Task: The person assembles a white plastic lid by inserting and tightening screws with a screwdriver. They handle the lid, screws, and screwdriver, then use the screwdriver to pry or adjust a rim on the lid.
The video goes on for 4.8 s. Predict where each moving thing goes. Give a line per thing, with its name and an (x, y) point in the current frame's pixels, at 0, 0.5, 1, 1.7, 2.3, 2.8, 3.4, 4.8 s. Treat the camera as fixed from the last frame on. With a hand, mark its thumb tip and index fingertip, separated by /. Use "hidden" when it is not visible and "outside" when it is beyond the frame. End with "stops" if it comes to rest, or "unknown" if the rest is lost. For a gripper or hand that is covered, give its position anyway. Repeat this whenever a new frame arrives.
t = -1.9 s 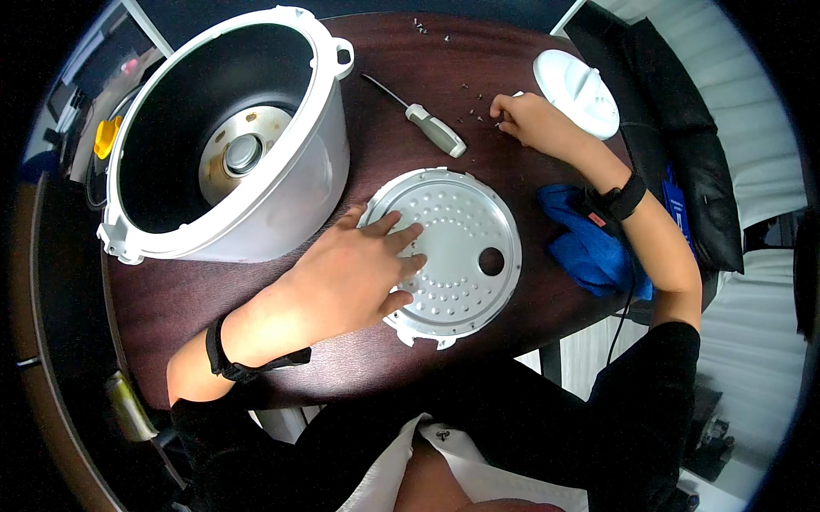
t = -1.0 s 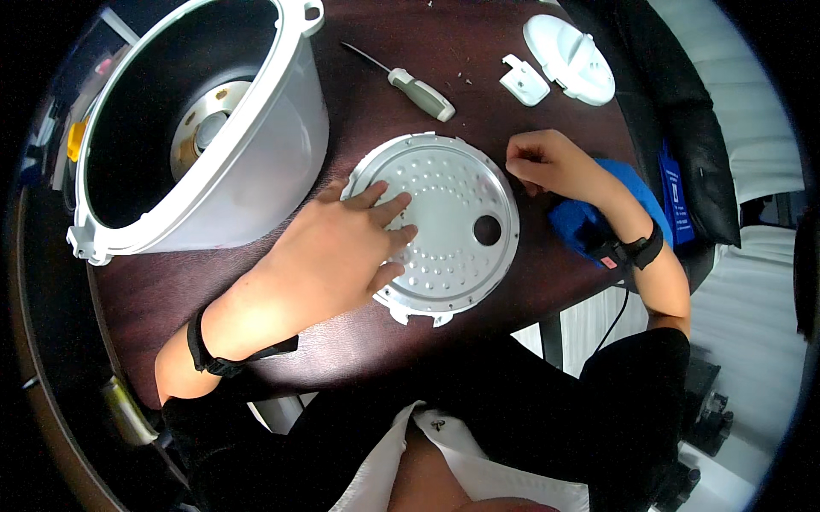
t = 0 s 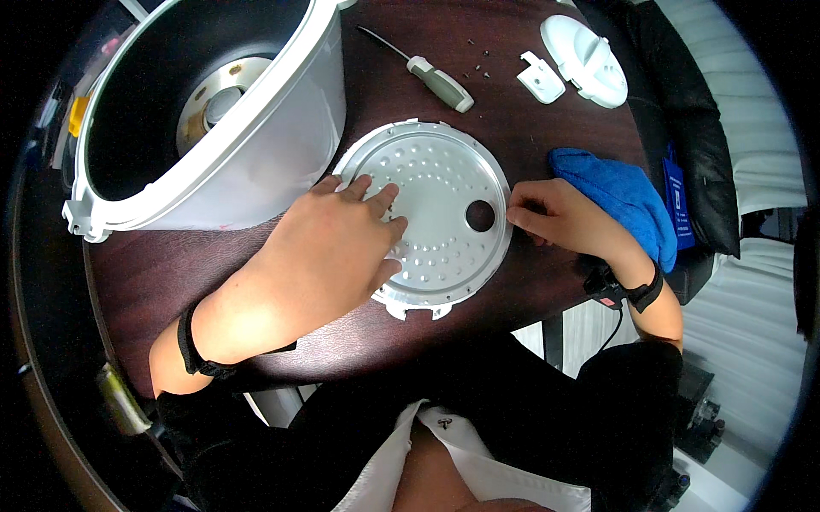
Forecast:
right hand: (507, 216)/(514, 224) (509, 217)/(518, 221) (513, 218)/(520, 213) (515, 208)/(528, 211) (515, 222)/(521, 213) (517, 212)/(531, 215) (512, 215)/(519, 215) (519, 220)/(519, 211)

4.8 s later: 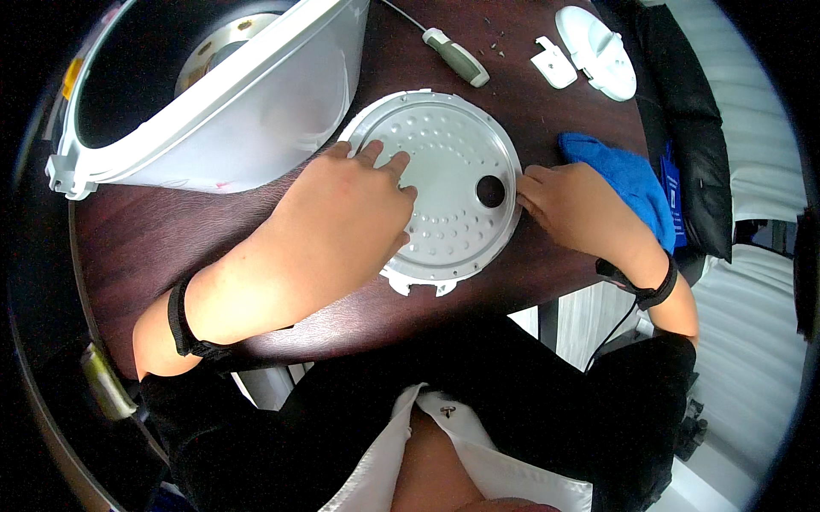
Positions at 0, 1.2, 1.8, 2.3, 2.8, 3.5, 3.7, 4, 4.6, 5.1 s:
small metal screw: hidden (493, 49) (486, 117) stops
right hand: (525, 199)/(524, 191) (492, 51)/(510, 58) (487, 117)/(495, 124) (488, 114)/(495, 120) (492, 114)/(499, 112) (491, 118)/(505, 115) (489, 117)/(503, 114) (486, 111)/(502, 115) (492, 116)/(503, 111) (490, 113)/(505, 118)

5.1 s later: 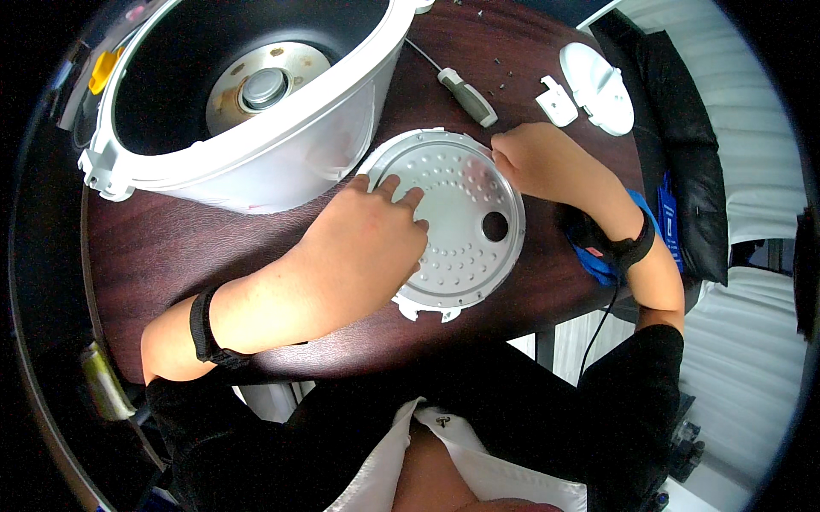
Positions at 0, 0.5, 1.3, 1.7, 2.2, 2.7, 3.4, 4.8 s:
left hand: (404, 264)/(410, 232) (404, 264)/(410, 231) (403, 262)/(407, 231) (403, 262)/(407, 231) (402, 261)/(408, 230) (402, 261)/(406, 228) (401, 263)/(405, 232) (452, 248)/(480, 197)

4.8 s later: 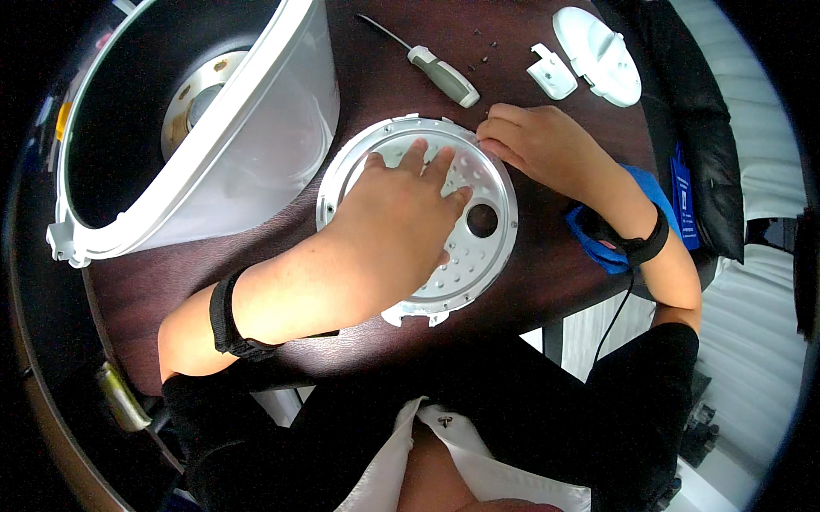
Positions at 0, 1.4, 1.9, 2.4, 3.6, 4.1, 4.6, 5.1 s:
left hand: (435, 247)/(463, 187) (433, 244)/(464, 184) (428, 243)/(464, 183) (417, 258)/(467, 181) unknown
right hand: (489, 150)/(488, 137) (501, 149)/(498, 138) (501, 147)/(497, 139) (488, 140)/(492, 133) (491, 142)/(494, 134) (494, 145)/(490, 133) (492, 129)/(497, 123) (495, 190)/(527, 203)

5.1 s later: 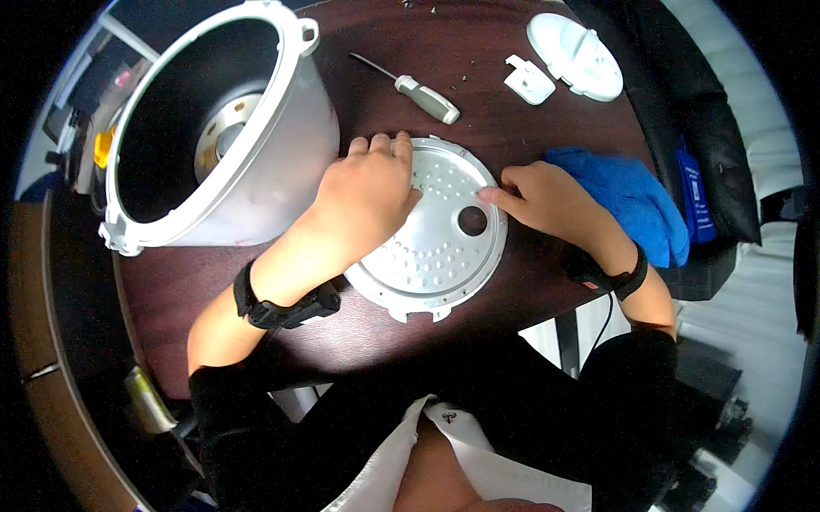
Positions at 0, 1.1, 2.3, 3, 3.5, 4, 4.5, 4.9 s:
round dimpled metal lid with white plastic rim: (420, 225) (449, 224) (446, 234) stops
small metal screw: hidden hidden (455, 87) (453, 129) (426, 157) (429, 158) (428, 155) (434, 150)
left hand: (405, 188)/(400, 141) (411, 156)/(406, 141) (431, 246)/(435, 193) (436, 276)/(448, 222) (434, 273)/(447, 220) (434, 272)/(446, 219) (434, 268)/(448, 217) (432, 265)/(446, 213)
right hand: (484, 195)/(518, 204) (525, 200)/(528, 207) (459, 88)/(463, 77) (454, 125)/(463, 121) (428, 157)/(439, 151) (429, 153)/(441, 150) (429, 153)/(441, 150) (435, 150)/(445, 146)

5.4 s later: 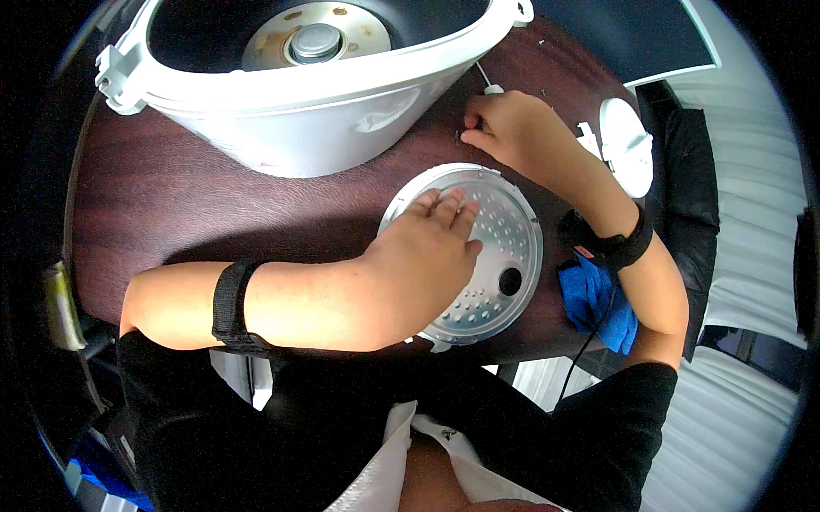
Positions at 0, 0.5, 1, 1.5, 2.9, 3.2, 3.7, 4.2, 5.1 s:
small metal screw: (461, 134) (476, 143) (480, 172) stops
right hand: (466, 136)/(480, 128) (478, 145)/(491, 142) (485, 172)/(494, 170) (491, 172)/(496, 171) (498, 177)/(498, 171) stops

